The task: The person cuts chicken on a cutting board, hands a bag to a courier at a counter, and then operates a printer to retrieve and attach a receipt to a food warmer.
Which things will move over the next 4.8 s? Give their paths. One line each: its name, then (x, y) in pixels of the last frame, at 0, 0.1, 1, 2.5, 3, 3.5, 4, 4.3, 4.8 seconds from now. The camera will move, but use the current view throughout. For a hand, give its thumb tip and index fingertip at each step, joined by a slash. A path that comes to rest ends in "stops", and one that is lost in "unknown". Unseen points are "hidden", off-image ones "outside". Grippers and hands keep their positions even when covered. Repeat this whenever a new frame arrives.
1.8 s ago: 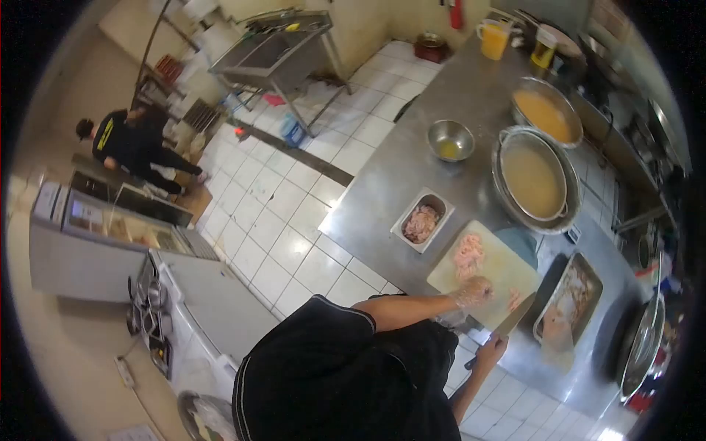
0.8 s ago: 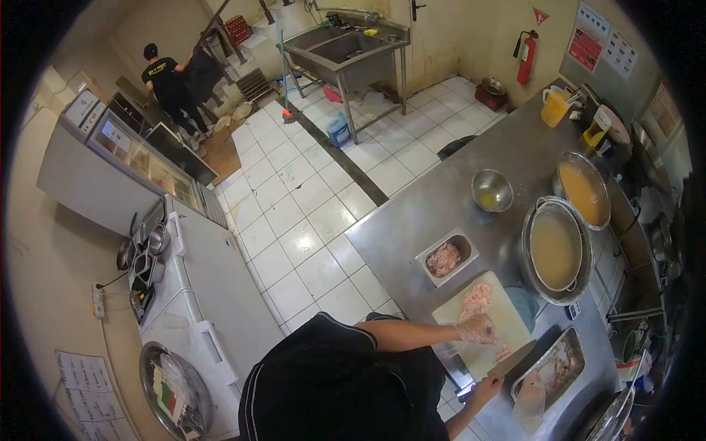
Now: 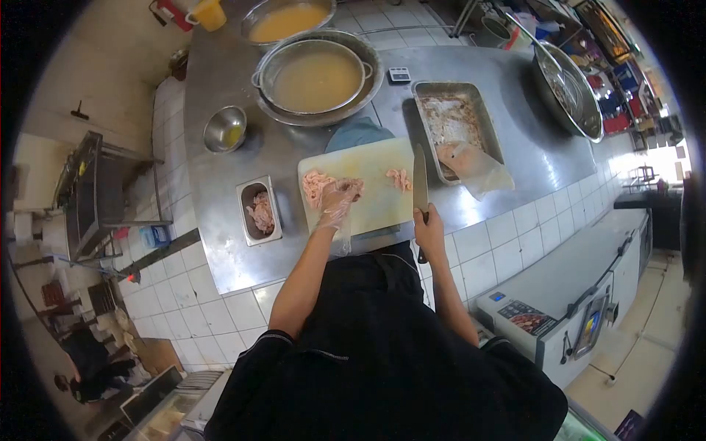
kitchen knife with black handle: (420, 193) (420, 191) (385, 207) (411, 222) (418, 225) (421, 228) (412, 225) (388, 218) (397, 217)
pink piece of raw chicken: (352, 187) (360, 184) (364, 191) (370, 190) (374, 173) (373, 182) (374, 198) (367, 198) (375, 200)
left hand: (360, 181)/(361, 187) (367, 181)/(368, 184) (362, 188)/(357, 191) (376, 186)/(373, 186) (380, 165)/(381, 170) (378, 163)/(377, 176) (382, 187)/(371, 184) (364, 192)/(356, 183) (372, 209)/(373, 197)
right hand: (417, 209)/(421, 214) (417, 208)/(421, 213) (390, 228)/(394, 226) (409, 243)/(413, 243) (415, 247)/(418, 246) (418, 248)/(421, 251) (410, 246)/(414, 250) (390, 243)/(395, 242) (397, 240)/(401, 240)

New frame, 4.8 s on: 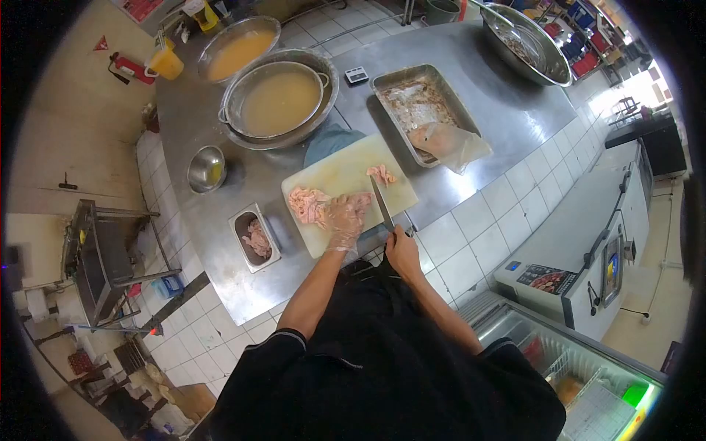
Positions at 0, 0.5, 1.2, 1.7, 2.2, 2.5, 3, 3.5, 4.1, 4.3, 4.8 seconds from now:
kitchen knife with black handle: (385, 212) (380, 208) (388, 208) (392, 211) (406, 209) (403, 213) (388, 205) (406, 208) (408, 208) (410, 206) (387, 213)
pink piece of raw chicken: (361, 201) (358, 201) (364, 199) (362, 201) (376, 183) (359, 200) (354, 200) (360, 200) (362, 195) (375, 180) (360, 202)
left hand: (360, 210)/(358, 198) (354, 211)/(356, 201) (362, 200)/(355, 199) (366, 199)/(358, 202) (379, 175)/(378, 175) (355, 190)/(353, 189) (339, 196)/(328, 185) (369, 204)/(356, 194) (367, 184)/(363, 186) (383, 169)/(380, 173) (350, 196)/(344, 194)
right hand: (390, 233)/(395, 233) (387, 233)/(391, 231) (395, 231)/(399, 230) (398, 234)/(402, 232) (409, 232)/(413, 234) (406, 235)/(411, 236) (394, 228)/(398, 227) (408, 231)/(413, 233) (411, 230)/(415, 231) (411, 230)/(416, 231) (394, 235)/(398, 237)

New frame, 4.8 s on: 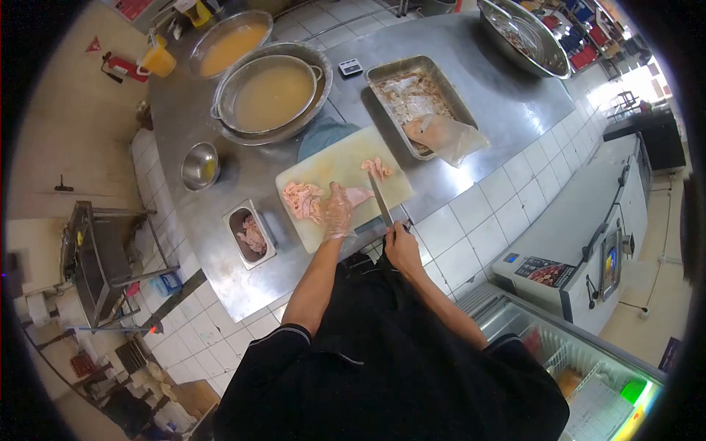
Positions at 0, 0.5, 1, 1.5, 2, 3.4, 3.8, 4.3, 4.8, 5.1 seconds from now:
kitchen knife with black handle: (383, 207) (378, 208) (366, 191) (360, 187) (377, 218) (366, 209) (390, 190) (402, 195) (426, 176) (428, 161)
pink piece of raw chicken: (355, 196) (352, 199) (354, 199) (355, 198) (353, 195) (340, 202) (337, 203) (346, 197) hidden hidden
left hand: (345, 190)/(339, 188) (337, 200)/(328, 189) (354, 203)/(354, 193) (352, 204)/(354, 199) (352, 201)/(355, 194) (340, 209)/(344, 203) (341, 220)/(334, 208) (351, 198)/(349, 196) (387, 167)/(378, 156) (379, 170)/(379, 170)
right hand: (390, 229)/(394, 231) (387, 233)/(391, 229) (371, 216)/(377, 208) (367, 217)/(371, 210) (383, 247)/(388, 240) (377, 237)/(381, 229) (393, 213)/(397, 210) (405, 218)/(409, 220) (432, 199)/(434, 200) (436, 185)/(438, 185)

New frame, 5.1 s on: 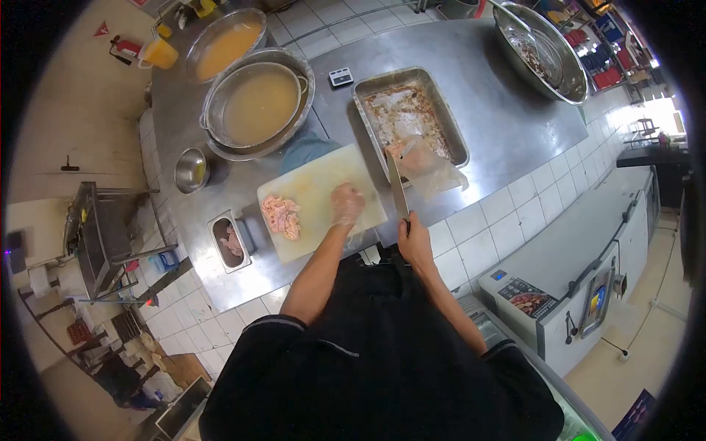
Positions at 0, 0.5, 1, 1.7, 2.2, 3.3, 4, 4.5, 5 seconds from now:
kitchen knife with black handle: (398, 194) (373, 197) (373, 203) (391, 201) (357, 210) (376, 204) (381, 201) stops
small bunch of cut chicken strips: (349, 195) (243, 234) (237, 238) (230, 243) stops
large pale piece of chicken skin: hidden hidden hidden hidden hidden hidden (282, 226) (272, 225) (317, 195)
left hand: (354, 193)/(354, 192) (245, 229)/(245, 228) (250, 228)/(246, 221) (325, 212)/(324, 211) (236, 246)/(232, 243) (289, 239)/(285, 240) (284, 240)/(282, 237) (271, 228)/(274, 230) (318, 194)/(322, 195)
right hand: (402, 220)/(406, 219) (382, 220)/(386, 217) (380, 227)/(385, 226) (393, 227)/(398, 224) (365, 234)/(372, 231) (381, 229)/(388, 221) (387, 227)/(392, 219) stops

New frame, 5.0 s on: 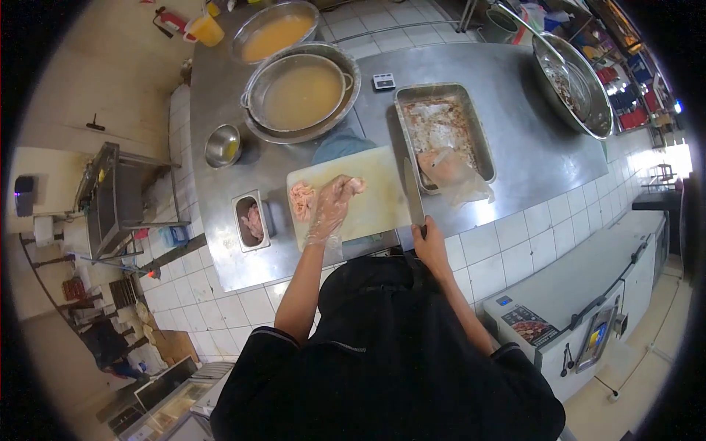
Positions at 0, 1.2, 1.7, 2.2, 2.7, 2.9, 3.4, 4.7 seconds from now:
kitchen knife with black handle: (415, 202) (420, 209) (421, 205) (419, 207) (421, 205) (421, 204) (417, 204) (381, 212)
large pale piece of chicken skin: (352, 185) (361, 171) (362, 170) (345, 171) (340, 170) (343, 182) (377, 182) (352, 202)
left hand: (354, 184)/(357, 186) (355, 159)/(360, 161) (357, 157)/(362, 169) (355, 166)/(350, 173) (347, 164)/(346, 162) (343, 156)/(342, 160) (359, 156)/(363, 167) (332, 195)/(328, 199)
right hand: (415, 226)/(422, 221) (419, 233)/(427, 229) (420, 230)/(427, 226) (417, 232)/(426, 229) (419, 230)/(427, 226) (419, 229)/(427, 226) (416, 228)/(424, 229) (388, 234)/(392, 233)

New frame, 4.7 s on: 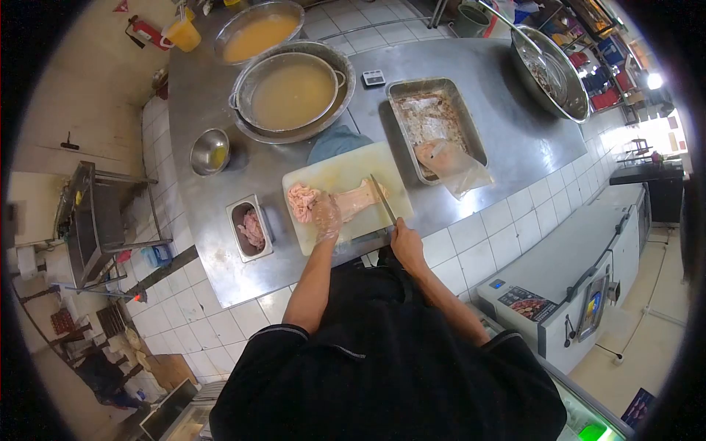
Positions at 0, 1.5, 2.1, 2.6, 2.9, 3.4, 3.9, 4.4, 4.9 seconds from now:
kitchen knife with black handle: (386, 206) (379, 176) (381, 208) (391, 202) (367, 187) (370, 185) (372, 170) (370, 204) (384, 204)
small yellowish chicken trimming: hidden hidden (384, 197) (397, 190) (390, 190) stops
left hand: (333, 194)/(328, 198) (366, 204)/(369, 195) (367, 201)/(368, 195) (362, 206)/(364, 198) (353, 212)/(354, 202) (355, 211)/(355, 200) (356, 204)/(362, 195) (361, 202)/(366, 188) (354, 208)/(359, 200)
right hand: (396, 228)/(400, 226) (380, 201)/(383, 198) (377, 238)/(383, 234) (390, 227)/(394, 225) (381, 211)/(384, 208) (374, 213)/(378, 204) (366, 196)/(372, 194) (363, 231)/(368, 229) (378, 230)/(383, 228)

